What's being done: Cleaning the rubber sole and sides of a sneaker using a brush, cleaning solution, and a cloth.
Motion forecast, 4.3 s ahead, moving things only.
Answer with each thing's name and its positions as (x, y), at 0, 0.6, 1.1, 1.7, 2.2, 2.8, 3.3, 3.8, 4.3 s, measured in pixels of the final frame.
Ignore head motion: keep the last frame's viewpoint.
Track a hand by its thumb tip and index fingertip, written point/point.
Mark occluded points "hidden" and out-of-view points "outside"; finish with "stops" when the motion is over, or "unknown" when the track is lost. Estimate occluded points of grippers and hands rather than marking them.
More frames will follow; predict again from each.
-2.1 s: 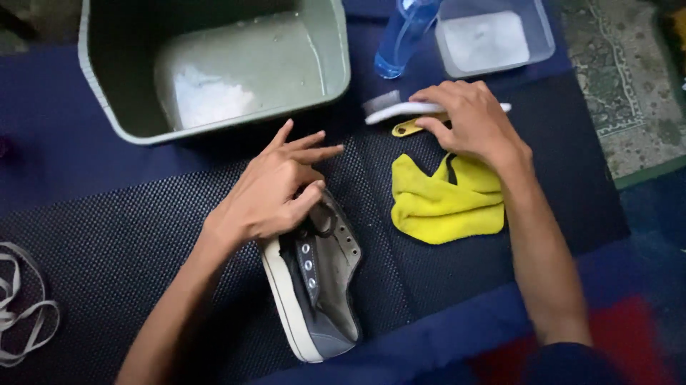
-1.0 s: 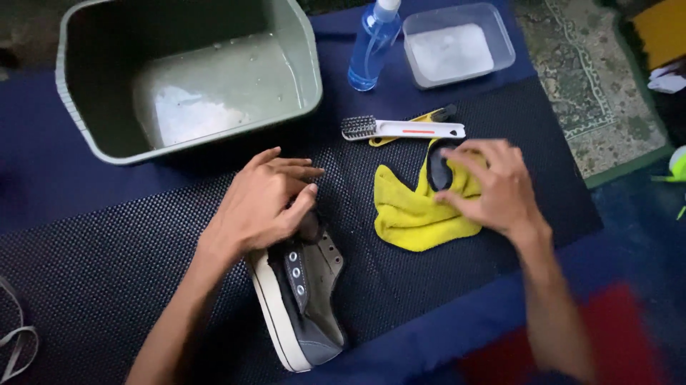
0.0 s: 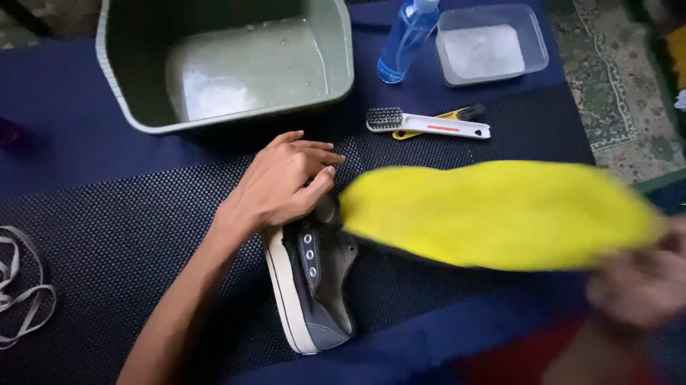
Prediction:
yellow and gray microfiber cloth: (502, 216) (513, 196) (478, 171) (463, 215) (410, 219) (412, 219) (408, 203) (403, 209) (398, 231)
left hand: (331, 175)/(331, 180) (329, 173)/(336, 169) (328, 176)/(324, 185) (327, 171)/(322, 187) (334, 169)/(322, 187) (330, 169)/(318, 190) (317, 174)/(321, 193) (318, 176)/(321, 188) (329, 173)/(302, 191)
right hand: (593, 242)/(644, 245) (639, 218)/(640, 219) (534, 190)/(502, 192) (429, 237)/(424, 207) (352, 292)/(341, 277) (348, 302)/(330, 285) (348, 247)/(355, 250) (343, 288)/(336, 278) (362, 314)/(383, 315)

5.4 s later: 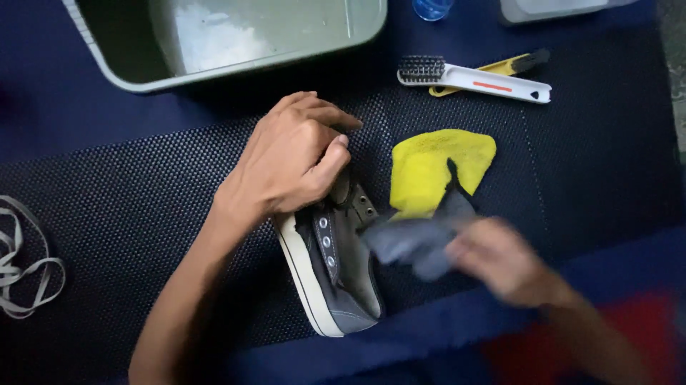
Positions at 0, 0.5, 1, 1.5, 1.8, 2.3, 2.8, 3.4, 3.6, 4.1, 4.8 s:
dark canvas sneaker with white sole: (324, 240) (324, 242) (325, 240) (324, 238) (331, 236) (324, 238) (276, 238) (259, 245) (249, 246) (277, 226) (281, 188)
yellow and gray microfiber cloth: (431, 201) (425, 178) (427, 180) (428, 181) (429, 193) (468, 211) (498, 178) stops
left hand: (345, 144)/(341, 152) (350, 146)/(337, 157) (347, 142)/(348, 136) (350, 145)/(345, 149) (356, 140)/(341, 144) (339, 132)/(337, 149) (271, 195)/(275, 147) (258, 155)/(254, 136) (199, 145)/(215, 147) (192, 272)/(193, 264) (256, 173)/(244, 182)
right hand: (459, 256)/(437, 241) (361, 247)/(340, 222) (346, 215)/(327, 197) (349, 240)/(341, 232) (368, 289)/(366, 281) (577, 242)/(562, 210) (560, 154)/(576, 127) (351, 221)/(336, 227) (296, 297)/(294, 250) (342, 154)/(332, 152) (350, 188)/(322, 195)

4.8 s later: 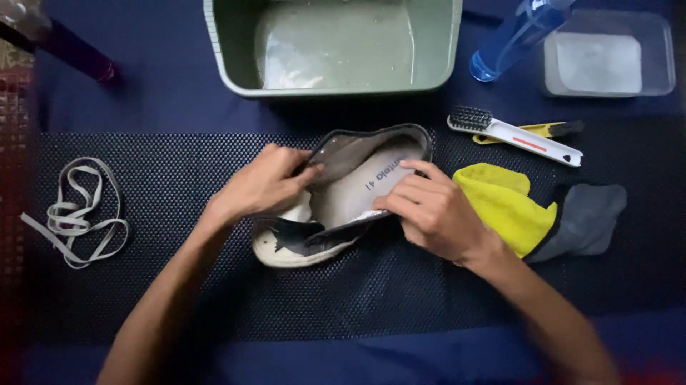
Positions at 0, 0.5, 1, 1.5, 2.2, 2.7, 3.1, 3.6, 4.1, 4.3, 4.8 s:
dark canvas sneaker with white sole: (341, 196) (343, 230) (342, 227) (358, 193) (371, 198) (372, 201) (369, 202) (368, 198) (362, 200) stops
white scrub brush with red stripe: (514, 137) (514, 137) (514, 137) (514, 137) (514, 137) (629, 84) (599, 71) (623, 63) (620, 133) (530, 178) (654, 63)
left hand: (322, 180)/(307, 186) (328, 199)/(320, 213) (322, 194)/(312, 211) (342, 215)/(355, 171) (372, 241)/(413, 161) (371, 247)/(419, 164) (367, 249)/(416, 162) (364, 242)/(420, 216) (361, 264)/(375, 201) (364, 267)/(376, 200) (366, 267)/(377, 195)
right hand: (401, 206)/(376, 207) (404, 231)/(390, 235) (403, 233)/(395, 239) (420, 197)/(403, 199) (518, 151)/(527, 128) (643, 106)/(640, 86) (617, 76)/(613, 70) (616, 82)/(626, 70) (618, 146)/(612, 122) (541, 188)/(526, 165) (647, 95)/(655, 82)

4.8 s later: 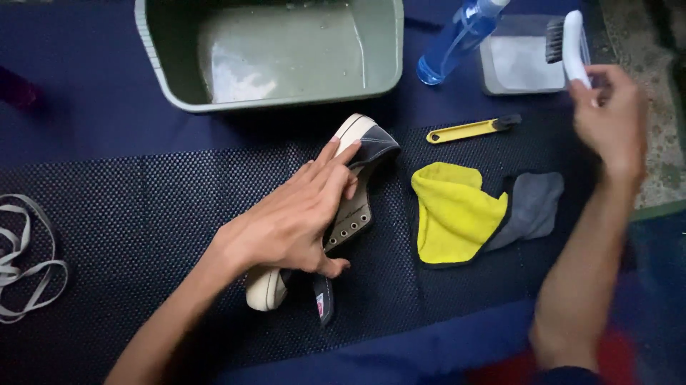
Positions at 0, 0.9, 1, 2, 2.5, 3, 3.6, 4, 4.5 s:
white scrub brush with red stripe: (575, 62) (540, 81) (540, 81) (540, 81) (540, 81) (540, 81) (570, 69) (579, 61) (421, 186)
blue spray bottle: (458, 40) (524, 105) (526, 153) (455, 246) (553, 87) (489, 19) (463, 46) stops
left hand: (339, 277)/(342, 204) (339, 273)/(347, 194) (338, 274)/(348, 192) (341, 278)/(354, 195) (343, 279)/(356, 184) (345, 275)/(356, 192) (346, 278)/(357, 177) (344, 276)/(357, 181) (344, 278)/(357, 184)
right hand: (571, 90)/(577, 78) (518, 51)/(543, 24) (507, 130)/(500, 99) (399, 214)/(407, 217) (594, 10)/(546, 71) (464, 6)/outside (565, 103)/(568, 71) (567, 95)/(583, 60) (407, 197)/(404, 195)

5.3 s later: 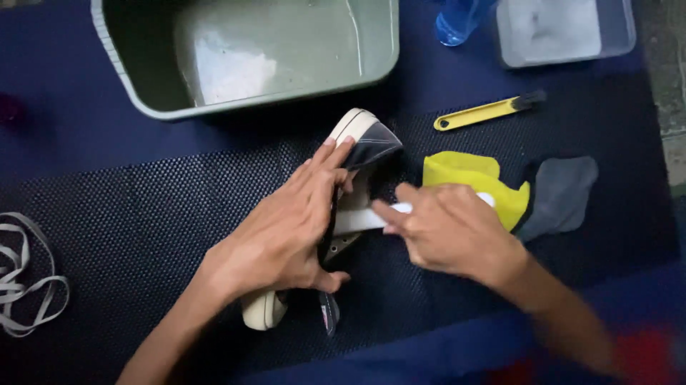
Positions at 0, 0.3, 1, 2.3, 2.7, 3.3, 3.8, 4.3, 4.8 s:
white scrub brush with red stripe: (403, 212) (429, 175) (427, 184) (420, 219) (416, 214) (428, 188) (424, 178) (427, 178) (439, 203)
left hand: (342, 287)/(344, 195) (347, 277)/(348, 183) (336, 281)/(323, 144) (342, 281)/(323, 147) (344, 280)/(326, 143) (346, 280)/(328, 150) (346, 277)/(328, 140) (346, 275)/(331, 158) (353, 278)/(334, 157)
right hand: (388, 230)/(383, 206) (409, 184)/(419, 167) (412, 193)/(419, 173) (403, 229)/(397, 198) (416, 207)/(403, 172) (415, 191)/(416, 162) (414, 185)/(413, 154) (412, 188)/(415, 163) (418, 209)/(406, 165)

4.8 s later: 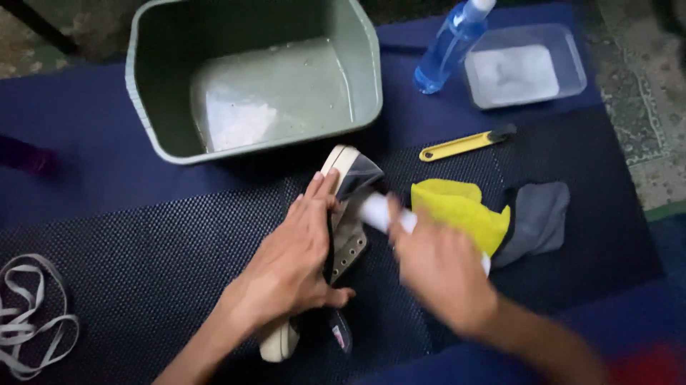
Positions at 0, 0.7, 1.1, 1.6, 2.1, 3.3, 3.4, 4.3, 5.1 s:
white scrub brush with red stripe: (420, 230) (424, 211) (413, 206) (391, 191) (389, 203) (407, 218) (406, 218) (407, 211) (405, 212)
left hand: (348, 305)/(330, 192) (350, 305)/(328, 185) (345, 316)/(327, 176) (343, 316)/(332, 203) (341, 319)/(327, 183) (340, 320)/(325, 177) (334, 325)/(326, 181) (340, 323)/(327, 175) (337, 324)/(326, 188)
right hand: (406, 239)/(393, 199) (403, 236)/(399, 216) (417, 216)/(388, 205) (388, 193)/(371, 191) (387, 214)/(367, 207) (385, 224)/(414, 234) (401, 231)/(389, 223) (416, 215)/(391, 221) (419, 222)/(376, 215)

